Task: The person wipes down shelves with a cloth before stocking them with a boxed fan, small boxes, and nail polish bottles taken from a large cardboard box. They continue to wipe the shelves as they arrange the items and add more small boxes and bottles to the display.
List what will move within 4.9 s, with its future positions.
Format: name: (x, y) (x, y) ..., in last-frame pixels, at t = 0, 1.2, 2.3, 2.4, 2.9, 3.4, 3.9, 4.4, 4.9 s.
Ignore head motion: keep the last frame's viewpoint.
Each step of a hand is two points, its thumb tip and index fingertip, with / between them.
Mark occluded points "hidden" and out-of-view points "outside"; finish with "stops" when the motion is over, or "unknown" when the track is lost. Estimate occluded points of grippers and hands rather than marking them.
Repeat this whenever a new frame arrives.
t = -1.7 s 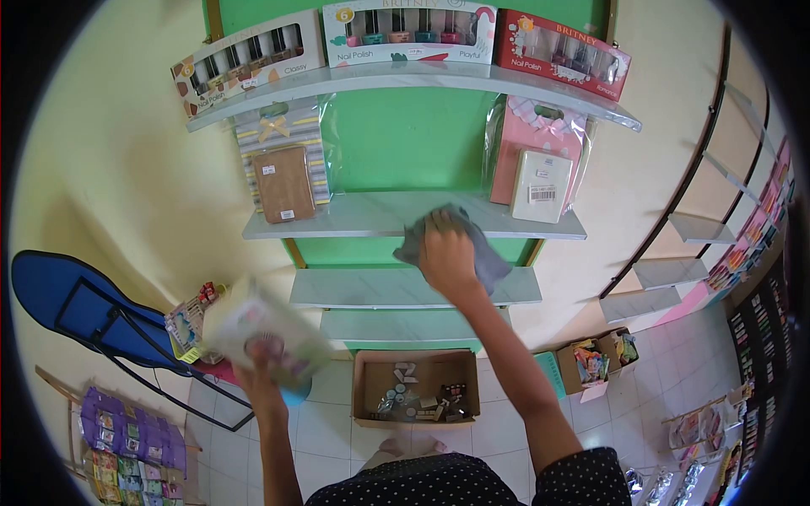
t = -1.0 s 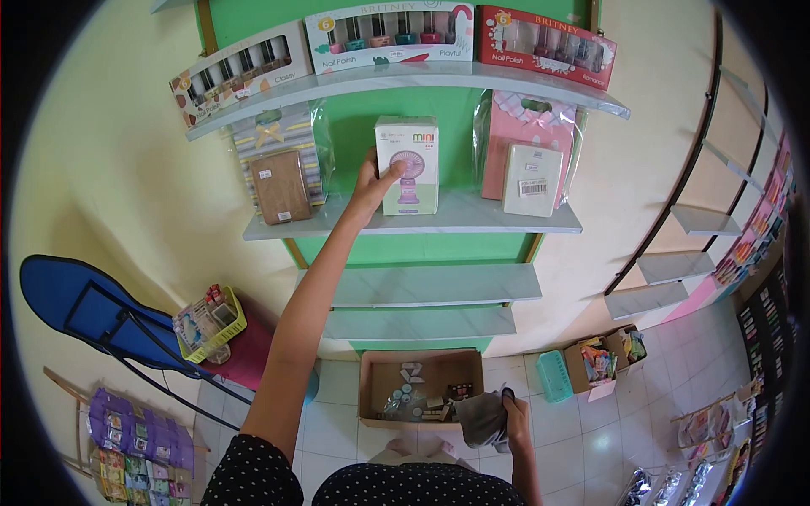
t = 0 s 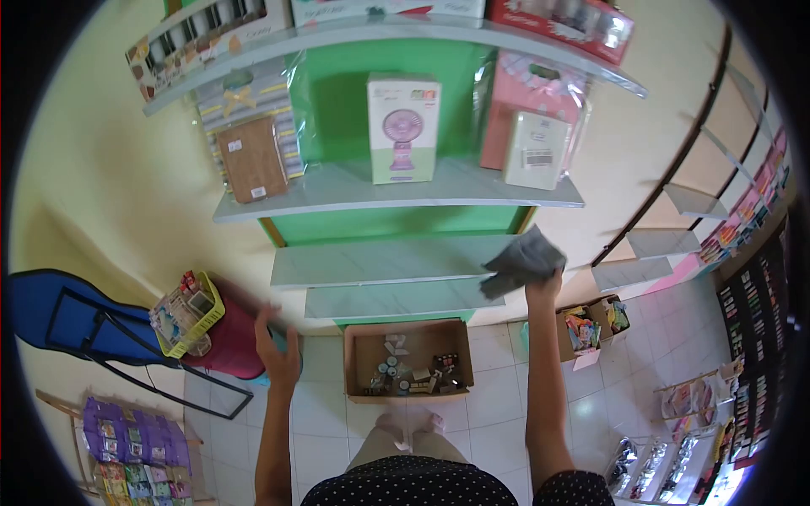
gray cloth: (521, 263) (369, 258) (457, 389) (436, 411) (419, 408) (413, 413) (494, 407) (426, 372) (348, 357)
small white and pink box: (401, 352) (401, 352) (401, 352) (401, 352) (401, 352) (414, 359) (477, 381) hidden hidden
left hand: (290, 329)/(267, 304) (307, 472)/(298, 464) (378, 383)/(382, 371) (387, 379)/(389, 368) (399, 359)/(400, 349) (415, 361)/(412, 356) (478, 370)/(482, 379) (426, 371)/(425, 346) (316, 355)/(320, 309)
right hand: (559, 261)/(547, 247) (334, 265)/(352, 246) (475, 385)/(464, 394) (452, 409)/(438, 418) (424, 410)/(421, 413) (417, 414)/(416, 420) (515, 414)/(503, 405) (424, 399)/(430, 362) (344, 380)/(341, 342)

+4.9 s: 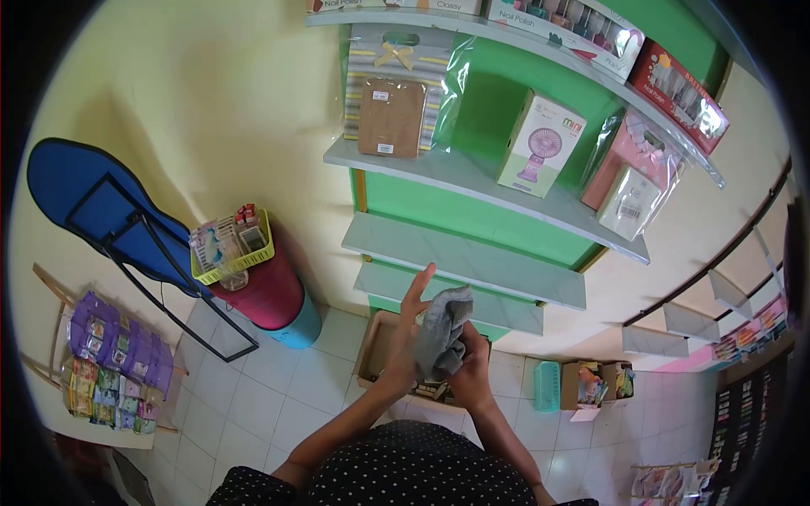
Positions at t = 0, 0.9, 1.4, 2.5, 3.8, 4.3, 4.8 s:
gray cloth: (442, 331) (442, 378) (441, 385) (443, 383) (383, 414) (385, 407) (393, 419)
small white and pink box: (422, 341) (422, 341) (422, 341) (422, 341) (422, 341) (423, 340) (433, 370)
small white and pink box: hidden hidden hidden hidden (401, 337) (417, 341) (426, 372)
left hand: (428, 318)/(431, 277) (370, 224)/(372, 213) (362, 237)/(366, 219) (325, 235)/(317, 224) (407, 339)/(401, 343) (421, 347)/(416, 340) (433, 375)/(427, 375)
right hand: (429, 353)/(439, 315) (444, 383)/(448, 376) (445, 387)/(450, 381) (446, 384)/(451, 382) (387, 417)/(381, 416) (391, 413)/(385, 412) (399, 426)/(392, 423)

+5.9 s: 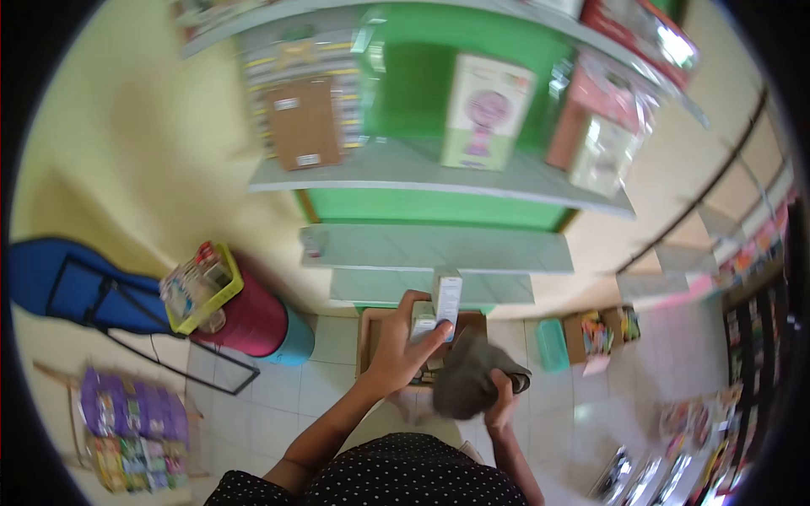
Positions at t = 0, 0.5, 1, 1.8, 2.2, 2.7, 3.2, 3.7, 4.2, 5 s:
gray cloth: (471, 376) (376, 376) (377, 285) (366, 287) (373, 288) (340, 313) (375, 340) (372, 364) (400, 384) (411, 386)
small white and pink box: (447, 301) (377, 305) (348, 241) (337, 244) stops
small white and pink box: (423, 323) (351, 322) (283, 252) (294, 245) (266, 270) (289, 289) (327, 320) (338, 327) (293, 215) (314, 220)
left hand: (449, 325)/(435, 310) (371, 332)/(348, 306) (307, 259)/(292, 235) (314, 258)/(309, 241) (283, 262)/(282, 254) (325, 331)/(352, 324) (312, 311)/(337, 304) (344, 325)/(348, 309) (298, 220)/(301, 205) (306, 240)/(318, 215)
right hand: (505, 366)/(495, 355) (366, 328)/(370, 312) (349, 253)/(351, 229) (336, 261)/(344, 243) (377, 251)/(387, 243) (343, 344)/(335, 322) (390, 348)/(378, 328) (367, 355)/(375, 324) (396, 377)/(400, 356) (408, 377)/(413, 359)

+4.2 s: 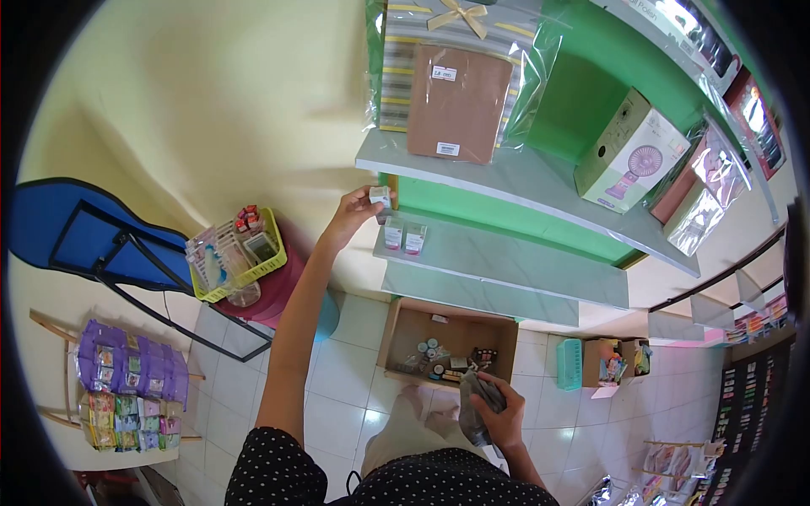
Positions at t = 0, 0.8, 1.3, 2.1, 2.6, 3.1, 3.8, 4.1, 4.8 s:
gray cloth: (478, 405) (485, 406) (487, 407) (429, 445) (416, 404) (437, 423) (473, 452) (589, 424) (521, 428)
small white and pink box: (380, 199) (398, 208) stops
small white and pink box: (439, 319) (439, 319) (439, 319) (439, 319) (439, 319) (465, 340) (538, 397) (576, 401) (531, 408)
left hand: (382, 205)/(386, 188) (381, 227)/(399, 202) (367, 222)/(376, 196) (433, 344)/(435, 336) (434, 328)/(436, 314) unknown
right hand: (475, 398)/(482, 376) (482, 397)/(489, 378) (486, 397)/(492, 379) (423, 422)/(426, 418) (418, 403)/(414, 403) unknown

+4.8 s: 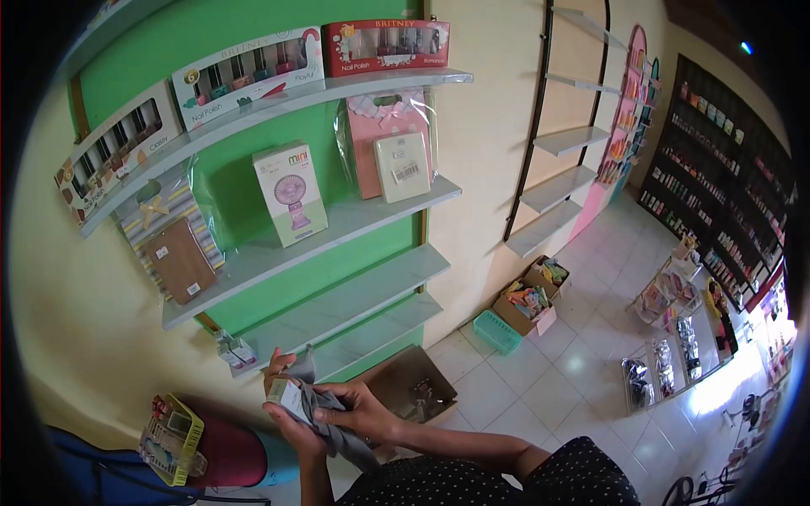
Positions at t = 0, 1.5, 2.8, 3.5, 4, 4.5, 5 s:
gray cloth: (332, 420) (341, 428) (302, 348) (289, 353) (328, 313) (318, 316) (330, 305)
small white and pink box: (289, 400) (293, 410) (260, 325) (242, 330) stops
left hand: (258, 406)/(287, 367) (292, 413)/(290, 391) (253, 426)/(240, 411) (253, 439)/(242, 428) (250, 452)/(239, 439) (276, 432)/(267, 420) (340, 505)/(335, 503)
right hand: (315, 417)/(301, 393) (311, 424)/(300, 408) (269, 339)/(270, 321) (255, 344)/(251, 328) (311, 289)/(317, 278) (307, 326)/(302, 307) (322, 315)/(317, 297)

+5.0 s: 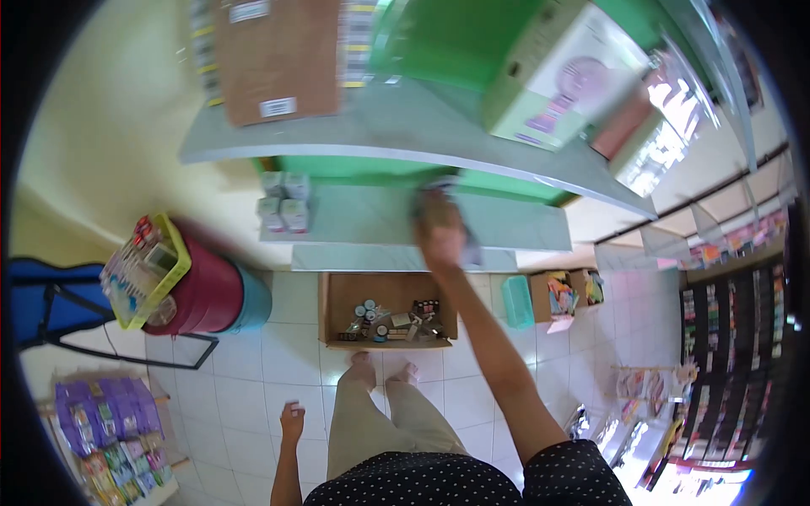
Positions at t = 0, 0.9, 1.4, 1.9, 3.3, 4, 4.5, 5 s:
gray cloth: (445, 215) (521, 291) (393, 401) (386, 387) (495, 384) (478, 394) (431, 424) (428, 438)
nail polish bottle with black cap: hidden hidden hidden (416, 306) (501, 364) (466, 404) (425, 422) (423, 420)
left hand: (302, 411)/(297, 404) (345, 373)/(342, 365) (400, 326)/(400, 321) (414, 314)/(411, 306) (498, 361)/(496, 365) (463, 409)/(452, 371) (412, 426)/(414, 396) (429, 418)/(415, 400)
right hand: (426, 220)/(434, 195) (536, 299)/(533, 296) (395, 402)/(393, 410) (385, 384)/(385, 386) (500, 385)/(496, 377) (464, 426)/(471, 392) (419, 438)/(417, 407) (425, 429)/(412, 412)

